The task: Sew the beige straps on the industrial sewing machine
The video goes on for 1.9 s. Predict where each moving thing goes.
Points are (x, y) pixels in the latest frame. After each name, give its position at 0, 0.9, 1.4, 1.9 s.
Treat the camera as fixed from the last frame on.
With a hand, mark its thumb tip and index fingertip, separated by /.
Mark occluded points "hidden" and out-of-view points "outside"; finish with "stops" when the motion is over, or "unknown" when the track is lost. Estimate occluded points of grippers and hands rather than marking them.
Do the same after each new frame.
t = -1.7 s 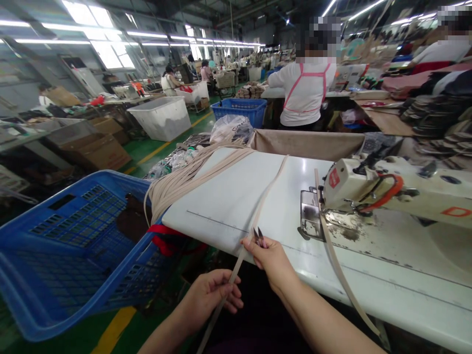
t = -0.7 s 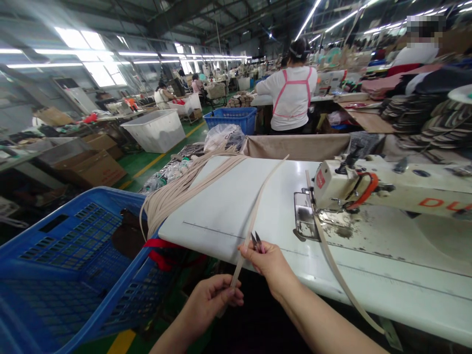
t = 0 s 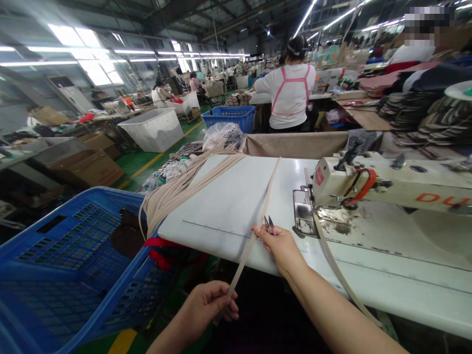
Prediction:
beige strap: (257, 228) (248, 236) (251, 236) (248, 248)
black thread snips: (269, 226) (257, 243) (265, 226) (274, 216)
left hand: (234, 294)/(235, 298) (243, 269)/(245, 271) (240, 275)/(241, 279) (226, 298)/(223, 302)
right hand: (253, 225)/(259, 234) (240, 246)/(248, 256) (249, 230)/(255, 237) (258, 216)/(264, 225)

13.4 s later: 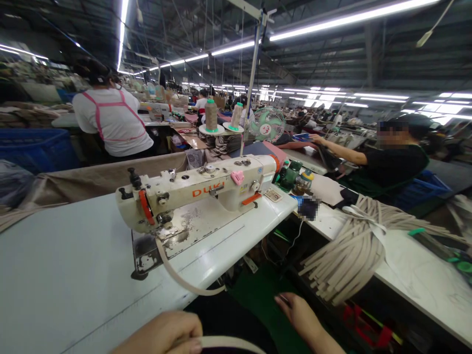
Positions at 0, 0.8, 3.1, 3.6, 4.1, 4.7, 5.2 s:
beige strap: hidden (217, 282) hidden hidden hidden (193, 233) (195, 234)
beige strap: (170, 269) (183, 269) (179, 239) (178, 241) (181, 255) (182, 260) (177, 249)
black thread snips: (284, 300) hidden hidden hidden hidden (205, 243) (206, 244)
right hand: (278, 300)/(276, 309) (216, 297)/(229, 307) unknown

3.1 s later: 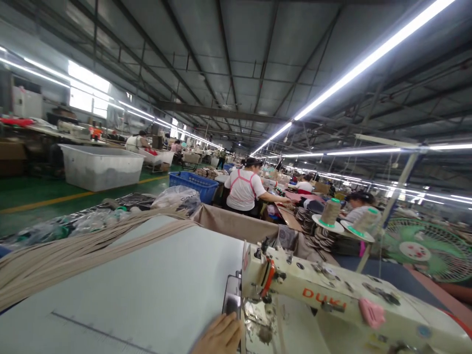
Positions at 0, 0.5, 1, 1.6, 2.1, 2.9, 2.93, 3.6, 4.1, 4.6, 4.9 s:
beige strap: (243, 332) (240, 334) outside outside (238, 347) (238, 323) (238, 322) hidden hidden hidden (236, 253)
left hand: (241, 352)/(243, 326) (238, 353)/(241, 328) outside/(244, 325) outside/(244, 326) outside/(244, 324) (241, 353)/(241, 320) (241, 352)/(241, 320) (240, 341)/(242, 312) (240, 294)/(245, 294) unknown

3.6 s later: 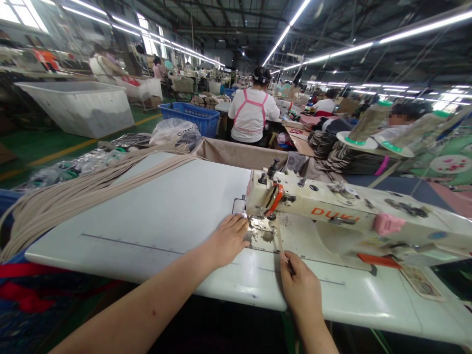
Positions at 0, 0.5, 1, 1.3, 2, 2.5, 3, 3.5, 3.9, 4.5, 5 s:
beige strap: hidden hidden hidden (246, 181) (234, 182) (227, 184) (222, 198) (223, 213) (218, 231) (196, 225) (196, 235)
left hand: (249, 241)/(250, 224) (248, 212)/(253, 211) unknown
right hand: (283, 258)/(281, 253) (284, 257)/(281, 254) (283, 256)/(281, 254) (284, 256)/(281, 253) (283, 257)/(281, 254) (284, 257)/(281, 254) (283, 256)/(281, 255) (284, 257)/(281, 255) (285, 259)/(281, 259) (282, 261)/(281, 264) (282, 260)/(281, 263)

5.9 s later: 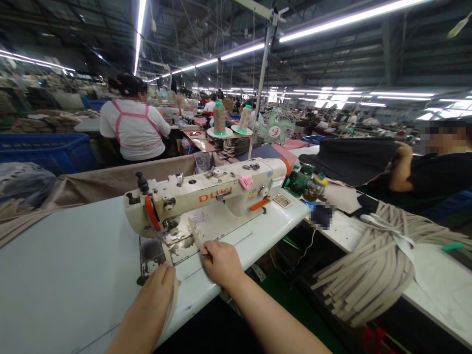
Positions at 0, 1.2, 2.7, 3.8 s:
beige strap: (173, 300) (173, 287) (180, 283) (141, 215)
left hand: (173, 278)/(178, 272) (159, 277)/(173, 261) (164, 269)/(172, 259) (162, 267)/(169, 258)

